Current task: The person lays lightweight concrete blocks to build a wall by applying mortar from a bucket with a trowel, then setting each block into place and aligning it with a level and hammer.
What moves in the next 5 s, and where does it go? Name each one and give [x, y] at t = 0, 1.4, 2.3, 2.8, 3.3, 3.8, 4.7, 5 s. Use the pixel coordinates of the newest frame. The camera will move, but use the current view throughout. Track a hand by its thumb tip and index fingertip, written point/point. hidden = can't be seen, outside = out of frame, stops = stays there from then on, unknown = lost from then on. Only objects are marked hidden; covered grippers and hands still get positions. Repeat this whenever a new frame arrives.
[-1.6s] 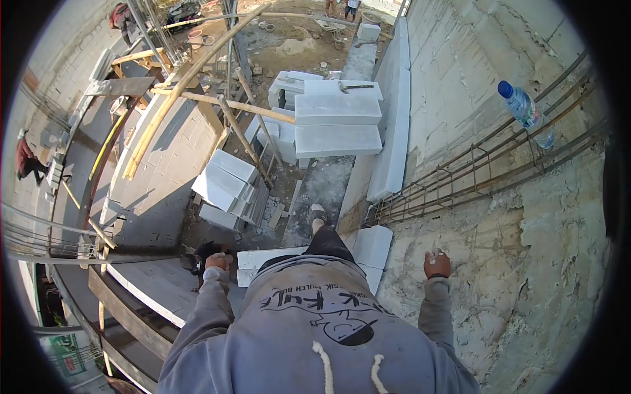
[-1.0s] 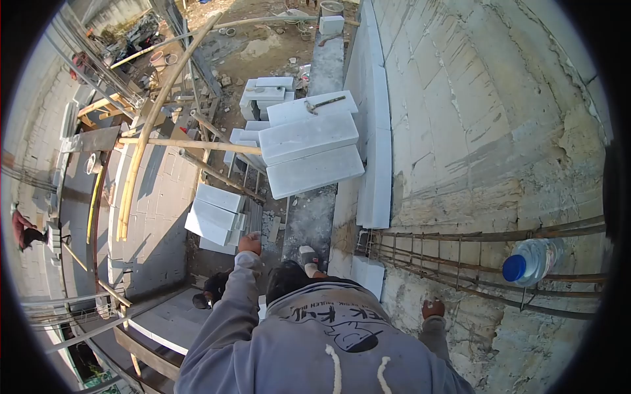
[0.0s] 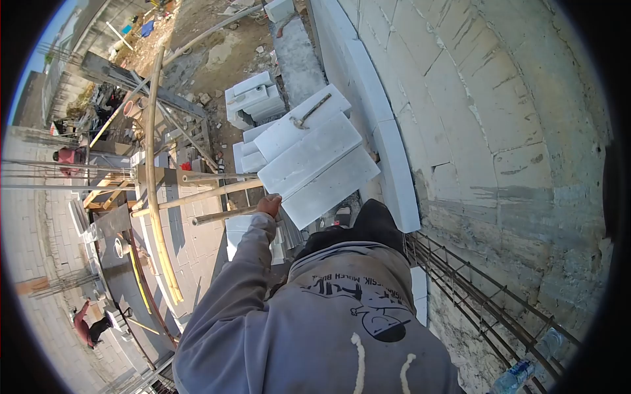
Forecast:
left hand: [281, 196]/[281, 195] [247, 124]/[245, 128] [260, 10]/[261, 14] [252, 24]/[252, 29] outside outside outside outside
right hand: [416, 291]/[419, 294] [468, 78]/[468, 86] outside outside outside outside outside outside

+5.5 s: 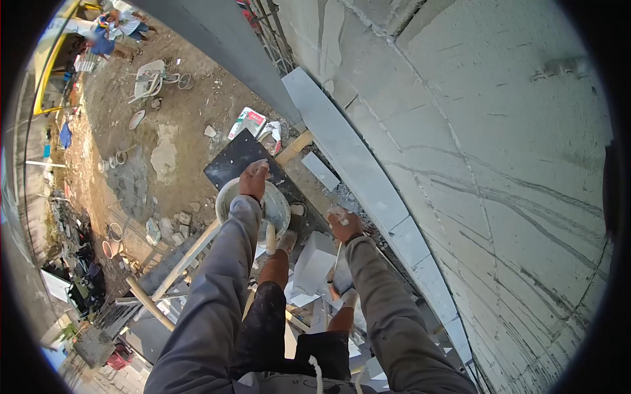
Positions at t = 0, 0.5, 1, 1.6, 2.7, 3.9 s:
left hand: [265, 165]/[265, 164] [277, 116]/[277, 116] [276, 116]/[277, 112] [282, 107]/[278, 108] [278, 119]/[279, 117] [282, 120]/[282, 116]
right hand: [330, 214]/[331, 212] [304, 148]/[306, 145] [301, 123]/[302, 122] [297, 124]/[297, 126] [285, 125]/[283, 124] [293, 123]/[290, 125]

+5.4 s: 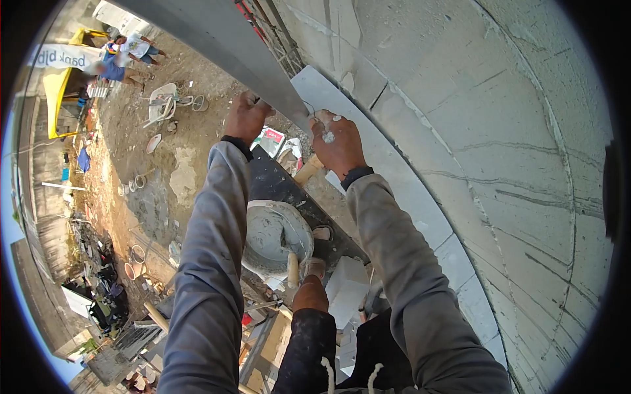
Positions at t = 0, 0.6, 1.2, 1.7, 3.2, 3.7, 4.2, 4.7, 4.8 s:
thin white guide string: [311, 110] [323, 117] [320, 106] [322, 103] [443, 254] [454, 274] [455, 278] [444, 250] [456, 280]
left hand: [271, 99]/[275, 94] [273, 107]/[277, 108] [273, 100]/[280, 100] [277, 91]/[282, 81] [243, 89]/[247, 77] [242, 86]/[252, 75] [246, 89]/[261, 79] [249, 93]/[267, 94] [251, 95]/[268, 92]
right hand: [315, 124]/[318, 122] [330, 131]/[335, 125] [327, 122]/[330, 115] [326, 123]/[330, 115] [454, 314]/[465, 318] [442, 288]/[462, 291] [441, 287]/[462, 291] unknown

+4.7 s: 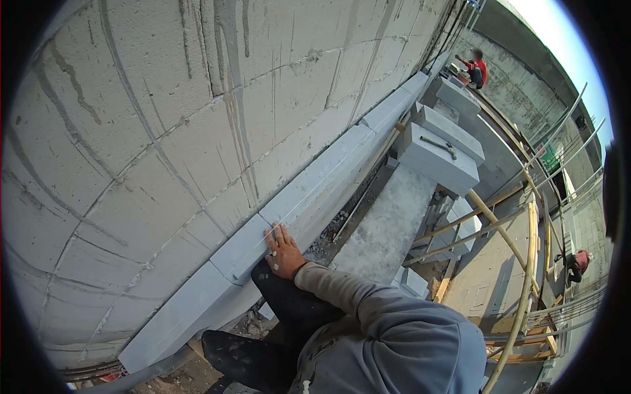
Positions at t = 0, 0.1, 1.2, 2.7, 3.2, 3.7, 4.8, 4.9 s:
thin white guide string: [276, 228] [276, 227] [276, 227] [275, 229] [238, 279] [141, 346] [140, 355] [142, 357]
left hand: outside/[140, 388] outside/[139, 387] outside/[135, 385] outside/[136, 393] [130, 392]/[132, 392] [123, 386]/[127, 388] outside/[130, 393] [126, 393]/outside

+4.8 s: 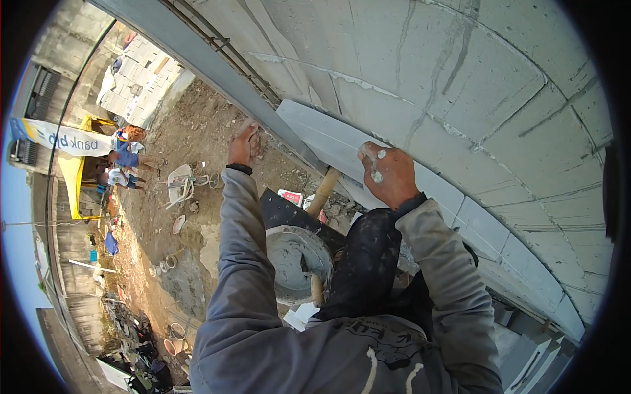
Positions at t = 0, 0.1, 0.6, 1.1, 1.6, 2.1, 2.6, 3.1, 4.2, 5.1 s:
thin white guide string: [340, 142] [340, 146] [336, 151] [451, 236] [449, 240] [453, 237] [450, 237] [451, 238] [450, 235] [340, 152]
left hand: [251, 124]/[254, 129] [252, 124]/[256, 131] [254, 126]/[255, 133] [256, 124]/[257, 123] [265, 127]/[261, 121] [272, 127]/[264, 116] [273, 128]/[263, 118] [272, 128]/[263, 116] [272, 130]/[269, 119] [282, 90]/[285, 91]
right hand: [366, 163]/[367, 156] [362, 166]/[364, 159] [359, 170]/[357, 164] [353, 176]/[359, 166] [346, 182]/[356, 169] [356, 181]/[362, 171] [355, 185]/[362, 173] [358, 188]/[362, 177] [365, 189]/[370, 180] [376, 164]/[373, 142]

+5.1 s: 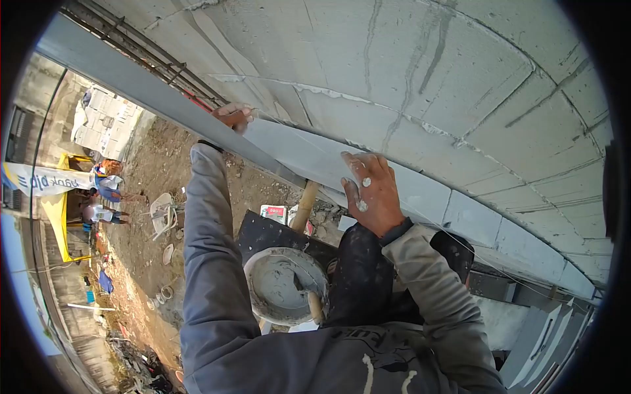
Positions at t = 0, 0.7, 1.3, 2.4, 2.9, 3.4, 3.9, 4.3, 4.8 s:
thin white guide string: [315, 169] [349, 166] [349, 173] [445, 215] [447, 217] [448, 214] [412, 204] [370, 174] [430, 203]
left hand: [247, 110]/[250, 111] [228, 121]/[231, 127] [222, 136]/[225, 132] [218, 145]/[220, 149] [222, 146]/[224, 149] [223, 148]/[225, 149] [223, 150]/[222, 148] [234, 152]/[237, 153] [218, 145]/[215, 141]
right hand: [355, 178]/[349, 155] [251, 160]/[243, 134] [263, 180]/[254, 149] [311, 221]/[311, 193] [313, 230]/[317, 203] [324, 237]/[327, 212] [333, 197]/[334, 176] [276, 157]/[275, 148] [262, 150]/[258, 144]

